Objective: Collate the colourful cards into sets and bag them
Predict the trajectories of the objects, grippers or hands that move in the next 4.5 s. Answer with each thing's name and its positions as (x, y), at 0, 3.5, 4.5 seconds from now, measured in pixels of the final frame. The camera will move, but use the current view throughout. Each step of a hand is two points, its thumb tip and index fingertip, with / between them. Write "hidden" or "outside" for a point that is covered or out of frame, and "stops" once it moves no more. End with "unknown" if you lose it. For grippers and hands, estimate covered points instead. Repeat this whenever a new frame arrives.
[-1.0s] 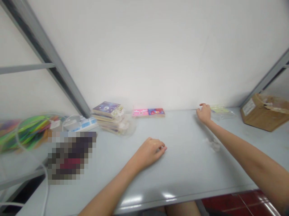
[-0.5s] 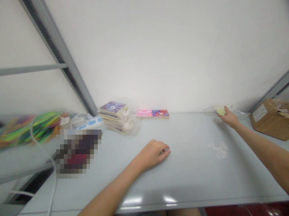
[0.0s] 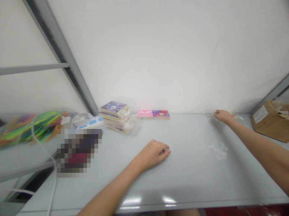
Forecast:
clear plastic bag: (212, 112) (155, 154) (159, 146)
stack of colourful cards: (161, 114) (161, 114) (183, 136)
left hand: (170, 153)/(170, 153) (157, 135)/(149, 126) (161, 161)/(161, 133)
right hand: (215, 113)/(215, 111) (159, 111)/(161, 111) (185, 133)/(184, 127)

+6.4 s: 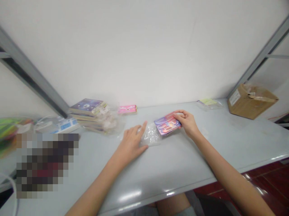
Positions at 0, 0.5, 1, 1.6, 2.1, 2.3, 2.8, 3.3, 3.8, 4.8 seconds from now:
clear plastic bag: (148, 136) (149, 136) (149, 139) (150, 140) (150, 143) (150, 146) (150, 146) (150, 143) (149, 142) (146, 139)
blue and red card: (168, 124) (162, 124) (154, 135) (149, 141) (147, 145) (146, 149) (148, 149) (145, 147) (144, 147) (145, 145)
blue and red card: hidden hidden hidden (171, 122) (171, 122) (171, 122) (171, 122) (171, 122) (171, 123) (169, 133)
left hand: (146, 145)/(147, 123) (148, 143)/(148, 123) (152, 144)/(151, 123) (151, 145)/(153, 124) (149, 152)/(150, 127) (151, 159)/(151, 131) (152, 156)/(156, 134) (150, 152)/(152, 129) (150, 151)/(149, 131) (150, 149)/(147, 128)
right hand: (174, 114)/(174, 114) (171, 116)/(172, 113) (162, 125)/(159, 127) (156, 138)/(153, 141) (156, 143)/(154, 147) (155, 147)/(154, 152) (154, 145)/(152, 149) (165, 123)/(162, 124) (175, 122)/(177, 116) (169, 122)/(165, 121)

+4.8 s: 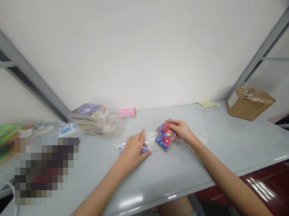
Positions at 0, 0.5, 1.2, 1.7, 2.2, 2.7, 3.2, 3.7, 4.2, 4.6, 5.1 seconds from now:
blue and red card: (166, 136) (160, 124) (159, 133) (152, 136) (148, 144) (146, 148) (146, 149) (145, 148) stops
blue and red card: hidden hidden hidden hidden (168, 126) (168, 126) (168, 126) (168, 126) (168, 126) (167, 125) (157, 129)
left hand: (149, 152)/(146, 131) (150, 149)/(145, 126) (151, 149)/(145, 126) (155, 152)/(147, 127) (153, 149)/(147, 127) (152, 155)/(145, 128) (152, 157)/(146, 128) (149, 154)/(144, 128) (148, 153)/(144, 128) (149, 152)/(145, 127) (152, 150)/(148, 128)
right hand: (168, 125)/(165, 123) (170, 120)/(169, 118) (164, 124)/(164, 123) (162, 125)/(157, 126) (155, 139)/(152, 140) (153, 147)/(151, 151) (156, 138)/(152, 140) (171, 127)/(176, 127) (174, 123)/(178, 121) (175, 116)/(175, 119) (167, 121)/(168, 124)

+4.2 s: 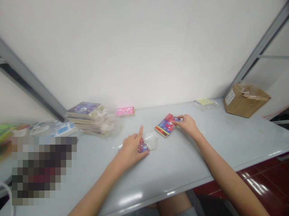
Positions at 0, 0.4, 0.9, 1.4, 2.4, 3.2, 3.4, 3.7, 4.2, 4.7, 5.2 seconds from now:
blue and red card: (167, 124) (166, 122) (156, 127) (151, 133) (148, 138) (144, 144) (144, 144) (144, 144) (145, 143) hidden hidden
lime green card: hidden hidden hidden (168, 123) (168, 123) (168, 123) (166, 126) (166, 123) (156, 128) (147, 138) (144, 142)
right hand: (173, 121)/(176, 119) (173, 114)/(174, 117) (165, 119)/(167, 122) (160, 124)/(161, 136) (156, 131)/(152, 135) (171, 123)/(174, 119) (171, 124)/(176, 121) (174, 117)/(177, 117) (168, 119)/(170, 121) (156, 132)/(155, 136) (164, 124)/(161, 123)

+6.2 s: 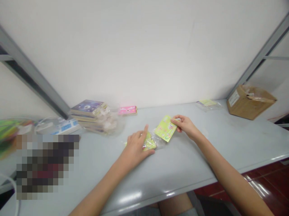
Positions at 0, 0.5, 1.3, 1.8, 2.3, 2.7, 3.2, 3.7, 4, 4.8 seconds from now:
clear plastic bag: (150, 140) (147, 141) (150, 142) (149, 142) (149, 141) (148, 139) (146, 140) (146, 140) (146, 139) (147, 135)
lime green card: (165, 128) (151, 134) (148, 145) (147, 144) (148, 143) (148, 140) (145, 142) hidden hidden hidden
red card: hidden (168, 124) (168, 124) (166, 126) (168, 122) (166, 128) (154, 129) (149, 135) (147, 140) (144, 138)
left hand: (153, 151)/(148, 125) (152, 147)/(145, 124) (152, 154)/(145, 127) (152, 151)/(145, 128) (151, 150)/(146, 132) (151, 148)/(146, 129) (151, 146)/(146, 128) (152, 147)/(145, 130) (151, 148)/(147, 133) (150, 146)/(143, 131)
right hand: (171, 120)/(172, 121) (160, 129)/(156, 128) (172, 125)/(176, 122) (175, 124)/(180, 125) (177, 119)/(180, 122) (174, 119)/(177, 121) (165, 122)/(166, 123) (161, 127)/(162, 131) (157, 135)/(153, 139) (176, 124)/(178, 125)

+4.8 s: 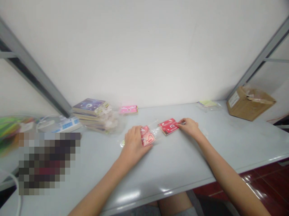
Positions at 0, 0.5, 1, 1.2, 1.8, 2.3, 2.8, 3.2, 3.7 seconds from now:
red card: (169, 125) (171, 126) (167, 127) (162, 126) (150, 137) (149, 137) (147, 137) (149, 138) hidden
red card: hidden hidden hidden hidden (170, 124) (170, 124) (170, 119) (165, 128) (154, 134)
right hand: (176, 124)/(179, 125) (179, 123)/(182, 126) (176, 119)/(177, 122) (172, 120)/(172, 123) (165, 127)/(163, 129) (176, 126)/(180, 127) (178, 118)/(180, 120) (173, 121)/(174, 123) (164, 128)/(163, 131)

